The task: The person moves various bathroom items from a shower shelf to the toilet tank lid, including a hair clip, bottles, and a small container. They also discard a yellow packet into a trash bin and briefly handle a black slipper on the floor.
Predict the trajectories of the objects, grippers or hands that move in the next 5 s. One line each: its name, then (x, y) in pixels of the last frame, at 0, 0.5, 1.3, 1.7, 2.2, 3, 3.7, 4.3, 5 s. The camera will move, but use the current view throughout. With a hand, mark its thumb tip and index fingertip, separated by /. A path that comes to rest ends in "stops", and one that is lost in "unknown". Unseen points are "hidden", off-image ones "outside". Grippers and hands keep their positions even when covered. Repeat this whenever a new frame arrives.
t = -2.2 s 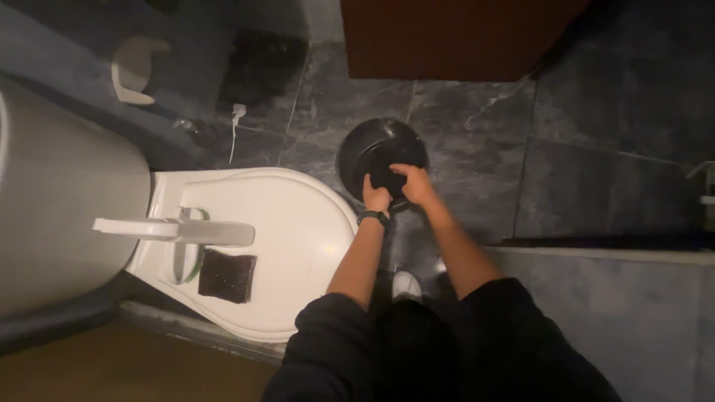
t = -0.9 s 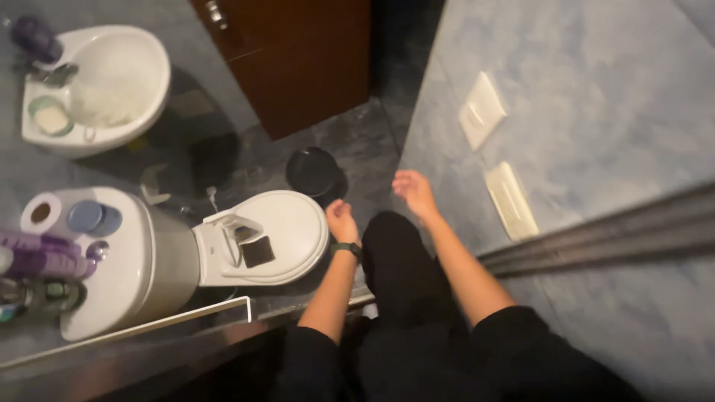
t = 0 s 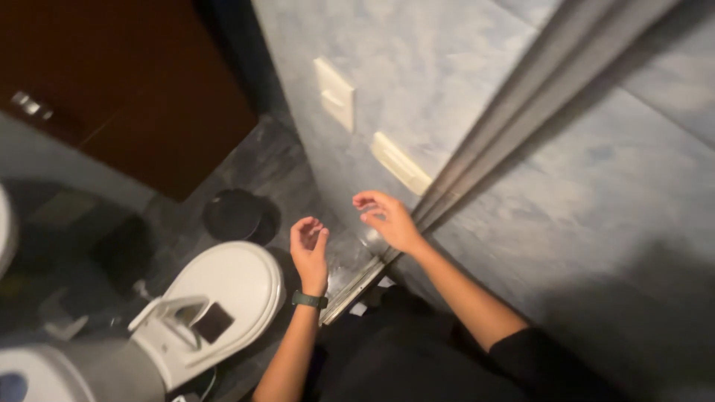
olive green slipper: hidden (398, 310) (398, 310) (398, 310) (398, 310) (398, 310) (395, 305) (379, 339) (396, 377)
black slipper: hidden (420, 335) (420, 335) (420, 335) (420, 335) (420, 335) (421, 333) (414, 342) (473, 383)
left hand: (324, 229)/(313, 219) (352, 262)/(340, 248) (371, 349)/(368, 330) (361, 360)/(359, 342) (370, 366)/(370, 354) (377, 334)/(379, 328) (379, 314)/(383, 310) (369, 333)/(373, 328) (392, 349)/(391, 345)
right hand: (364, 216)/(356, 198) (430, 265)/(430, 249) outside outside outside (407, 356)/(406, 347) (399, 336)/(397, 322) (411, 356)/(412, 356) (483, 394)/(472, 381)

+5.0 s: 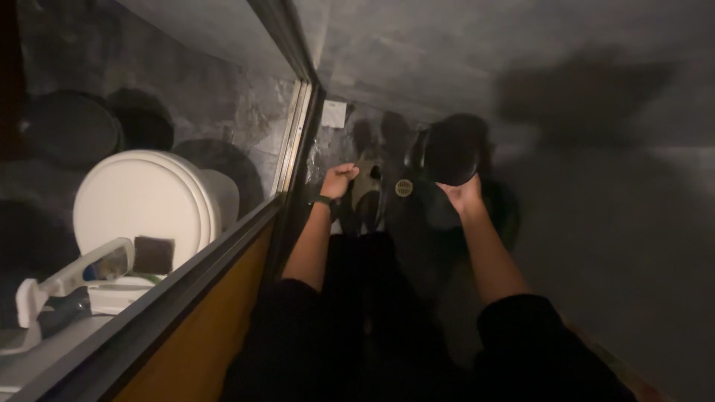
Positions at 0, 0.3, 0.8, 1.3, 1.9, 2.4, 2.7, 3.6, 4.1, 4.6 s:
olive green slipper: (368, 190) (372, 168) (400, 158) (412, 160) (341, 167) (343, 146) (338, 151) (328, 194) (330, 210) (280, 176)
black slipper: (449, 151) (455, 156) (455, 155) (455, 156) (475, 138) (443, 184) (433, 190) (443, 238) (440, 241) (363, 201)
left hand: (359, 166)/(357, 164) (355, 150)/(360, 147) (379, 126)/(386, 125) (395, 125)/(393, 126) (369, 159)/(367, 162) (354, 156)/(348, 159) (354, 163)/(348, 165) (371, 205)/(353, 194) (407, 207)/(375, 206) (341, 182)/(320, 177)
right hand: (465, 155)/(451, 150) (478, 154)/(462, 145) (478, 142)/(454, 140) (473, 147)/(447, 144) (474, 195)/(470, 181) (491, 198)/(481, 198) (480, 203)/(469, 202) (464, 239)/(492, 224) (440, 239)/(472, 224) (394, 214)/(399, 190)

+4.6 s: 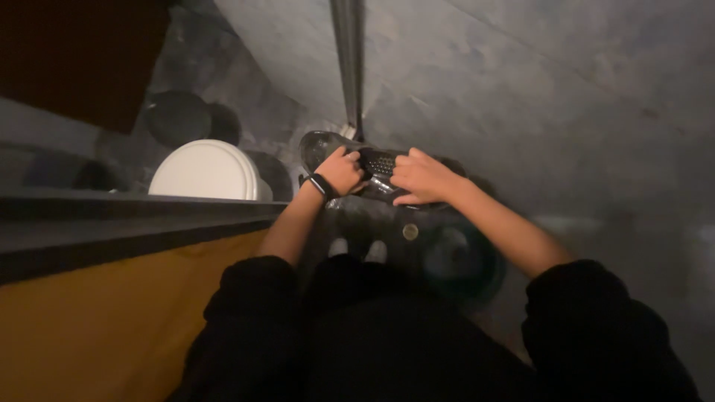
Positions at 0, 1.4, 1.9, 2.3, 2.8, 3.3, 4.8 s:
olive green slipper: (333, 154) (147, 20) (67, 8) (98, 15) (138, 21) (181, 64) (181, 72)
black slipper: (382, 170) (196, 32) (115, 21) (132, 24) (165, 29) (202, 68) (206, 85)
left hand: (365, 184)/(352, 178) (223, 55)/(220, 51) (145, 37)/(140, 35) (153, 34)/(142, 33) (172, 40)/(172, 45) (210, 74)/(220, 82) (200, 108)/(206, 103)
right hand: (398, 204)/(405, 188) (227, 56)/(222, 51) (142, 36)/(141, 34) (150, 36)/(147, 31) (176, 42)/(175, 35) (210, 71)/(207, 70) (209, 76)/(205, 71)

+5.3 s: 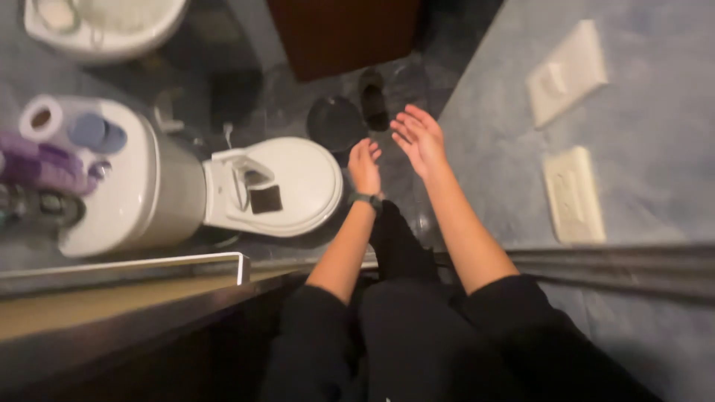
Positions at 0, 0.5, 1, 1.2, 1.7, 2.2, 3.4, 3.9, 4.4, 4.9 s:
left hand: (364, 145)/(371, 142) (367, 158)/(374, 156) (408, 199)/(413, 198) (417, 217)/(421, 220) (406, 271)/(409, 277) (390, 296)/(390, 300) (401, 287)/(402, 285) (408, 284)/(411, 278) (396, 285)/(403, 275) (394, 287)/(399, 282)
right hand: (409, 122)/(408, 109) (458, 140)/(459, 127) (467, 224)/(468, 214) (479, 275)/(482, 265) outside/(470, 401) outside (416, 315)/(420, 312) (409, 295)/(421, 297) (407, 291)/(420, 292) (406, 296)/(413, 297)

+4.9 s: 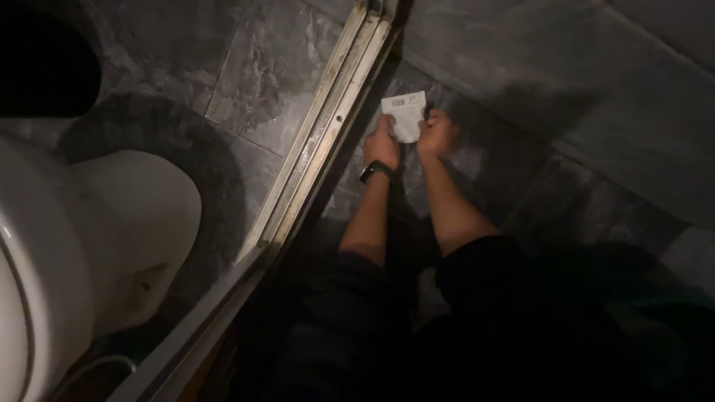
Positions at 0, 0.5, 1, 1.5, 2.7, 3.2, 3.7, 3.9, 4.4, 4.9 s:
small white sachet: (404, 116) (405, 105) (437, 108) (473, 92) hidden hidden hidden hidden hidden hidden
left hand: (393, 138)/(390, 123) (397, 128)/(400, 119) (420, 108)/(419, 101) (415, 104)/(415, 93) unknown
right hand: (421, 127)/(430, 116) (430, 96)/(433, 98) (441, 79)/(440, 77) (465, 81)/(457, 71) unknown

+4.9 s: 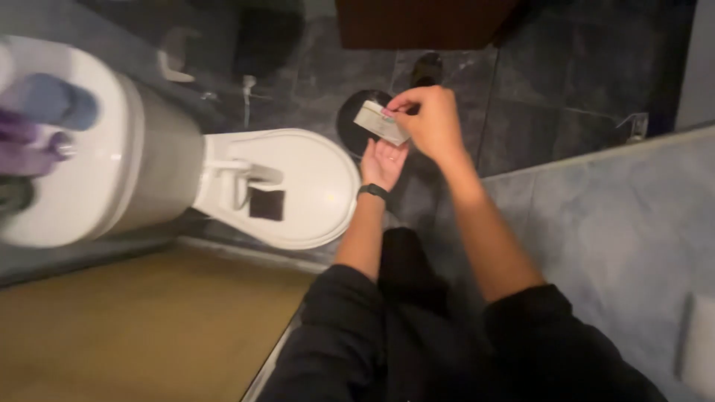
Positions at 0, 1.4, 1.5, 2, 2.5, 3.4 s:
left hand: (370, 139)/(391, 130) (346, 125)/(368, 132) (346, 126)/(366, 132) (346, 129)/(366, 132) (350, 136)/(366, 138) (378, 246)/(369, 226)
right hand: (396, 109)/(390, 97) (390, 118)/(389, 114) (387, 119)/(387, 115) (388, 135)/(382, 131) (403, 146)/(402, 135) (384, 191)/(360, 158)

